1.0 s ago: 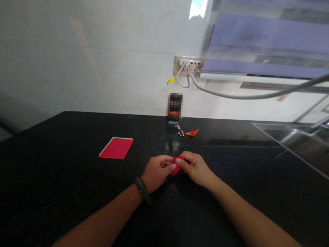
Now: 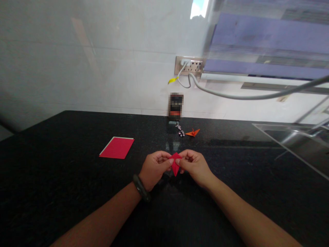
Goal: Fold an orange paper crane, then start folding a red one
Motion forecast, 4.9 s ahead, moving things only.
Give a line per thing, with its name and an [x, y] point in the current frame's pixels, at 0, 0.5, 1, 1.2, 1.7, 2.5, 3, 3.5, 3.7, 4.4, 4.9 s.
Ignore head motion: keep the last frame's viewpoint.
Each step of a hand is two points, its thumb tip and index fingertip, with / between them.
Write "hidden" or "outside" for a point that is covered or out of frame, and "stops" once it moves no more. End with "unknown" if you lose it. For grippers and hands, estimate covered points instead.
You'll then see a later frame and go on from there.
left hand: [175, 161]/[173, 159] [175, 162]/[173, 160] [175, 160]/[176, 163] [177, 162]/[176, 164] [176, 161]/[176, 163] [175, 162]/[176, 166] [175, 162]/[174, 163] [174, 160]/[173, 164] [174, 160]/[173, 163] [172, 157]/[171, 163] [173, 156]/[178, 164]
right hand: [175, 161]/[177, 161] [176, 162]/[175, 160] [179, 164]/[177, 166] [180, 164]/[175, 167] [174, 162]/[176, 164] [176, 162]/[178, 166] [175, 161]/[177, 165] [176, 159]/[177, 167] [177, 159]/[179, 166] [179, 156]/[177, 151] [179, 156]/[180, 158]

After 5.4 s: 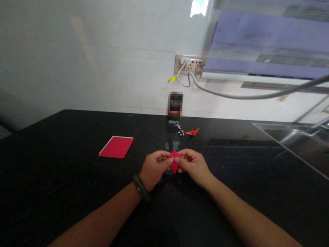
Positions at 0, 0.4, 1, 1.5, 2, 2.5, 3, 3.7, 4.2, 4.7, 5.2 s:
partly folded red origami paper: [174, 161] [174, 163] [174, 167] [175, 165] [175, 165] [174, 167] [174, 168] [173, 167] [176, 155] [177, 157] [175, 162]
left hand: [176, 159]/[174, 158] [175, 160]/[172, 157] [173, 162]/[172, 161] [176, 159]/[175, 160] [176, 159]/[174, 160] [176, 161]/[174, 165] [174, 160]/[174, 165] [174, 160]/[173, 165] [177, 163]/[175, 164] stops
right hand: [174, 158]/[176, 158] [174, 160]/[175, 159] [176, 161]/[176, 161] [180, 162]/[176, 164] [175, 160]/[176, 163] [175, 164]/[177, 167] [175, 162]/[176, 167] [176, 161]/[179, 169] [176, 159]/[177, 149] [180, 152]/[178, 157] [176, 162]/[174, 155]

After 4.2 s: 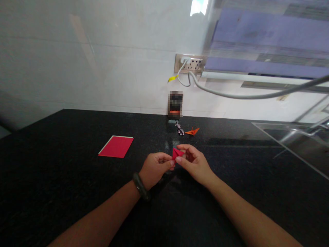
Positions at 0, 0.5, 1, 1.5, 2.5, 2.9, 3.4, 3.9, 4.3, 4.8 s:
partly folded red origami paper: [176, 154] [178, 157] [175, 161] [176, 162] [174, 160] [174, 158] [174, 158] [174, 157] stops
left hand: [178, 162]/[176, 164] [177, 162]/[175, 161] [174, 157]/[175, 162] [176, 162]/[174, 155] [176, 157]/[180, 159] [172, 152]/[182, 157] [170, 151]/[179, 155] [171, 151]/[178, 154] [177, 158]/[178, 155] [176, 156]/[179, 155]
right hand: [177, 159]/[177, 149] [181, 152]/[179, 156] [177, 162]/[174, 154] [179, 154]/[180, 158] [176, 162]/[175, 163] [175, 160]/[180, 164] [176, 162]/[176, 164] [178, 164]/[174, 166] [177, 164]/[177, 168] [176, 163]/[178, 166]

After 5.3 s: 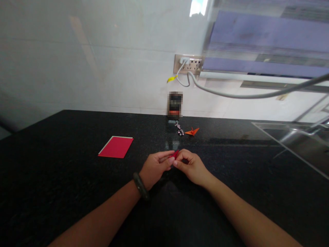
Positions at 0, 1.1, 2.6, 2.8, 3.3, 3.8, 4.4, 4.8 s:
left hand: [175, 158]/[175, 152] [173, 158]/[176, 155] [170, 158]/[175, 152] [173, 160]/[178, 154] [173, 154]/[174, 155] [174, 157]/[177, 151] [169, 152]/[172, 157] [168, 153]/[170, 159]
right hand: [174, 161]/[178, 166] [173, 163]/[175, 165] [172, 161]/[172, 165] [174, 160]/[176, 165] [173, 158]/[174, 163] [172, 160]/[174, 165] [170, 166]/[173, 173] [169, 165]/[175, 172]

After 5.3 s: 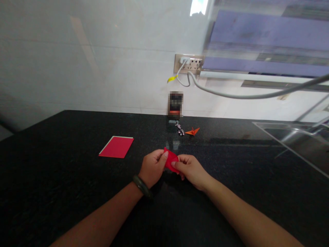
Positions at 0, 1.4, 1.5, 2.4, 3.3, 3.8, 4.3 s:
partly folded red origami paper: [171, 161] [174, 158] [174, 158] [172, 155] [174, 159] [178, 167] [171, 156]
left hand: [169, 153]/[171, 158] [172, 154]/[172, 159] [171, 153]/[172, 160] [171, 154]/[171, 157] [173, 156]/[172, 159] [177, 164]/[176, 166] [170, 155]/[170, 157]
right hand: [171, 163]/[176, 169] [172, 160]/[177, 168] [171, 161]/[176, 169] [171, 162]/[175, 168] [177, 155]/[180, 153] [179, 155]/[179, 160] [176, 154]/[178, 162]

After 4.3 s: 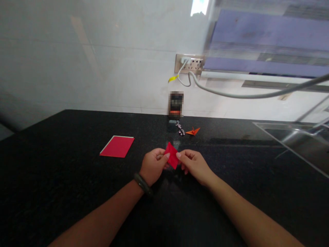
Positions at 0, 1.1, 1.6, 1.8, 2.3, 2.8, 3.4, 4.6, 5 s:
left hand: [171, 155]/[171, 157] [176, 159]/[177, 159] [174, 156]/[174, 158] [173, 158]/[173, 161] [173, 159]/[175, 162] [174, 160]/[173, 166] [170, 150]/[172, 162] [176, 156]/[177, 161] [174, 158]/[175, 162]

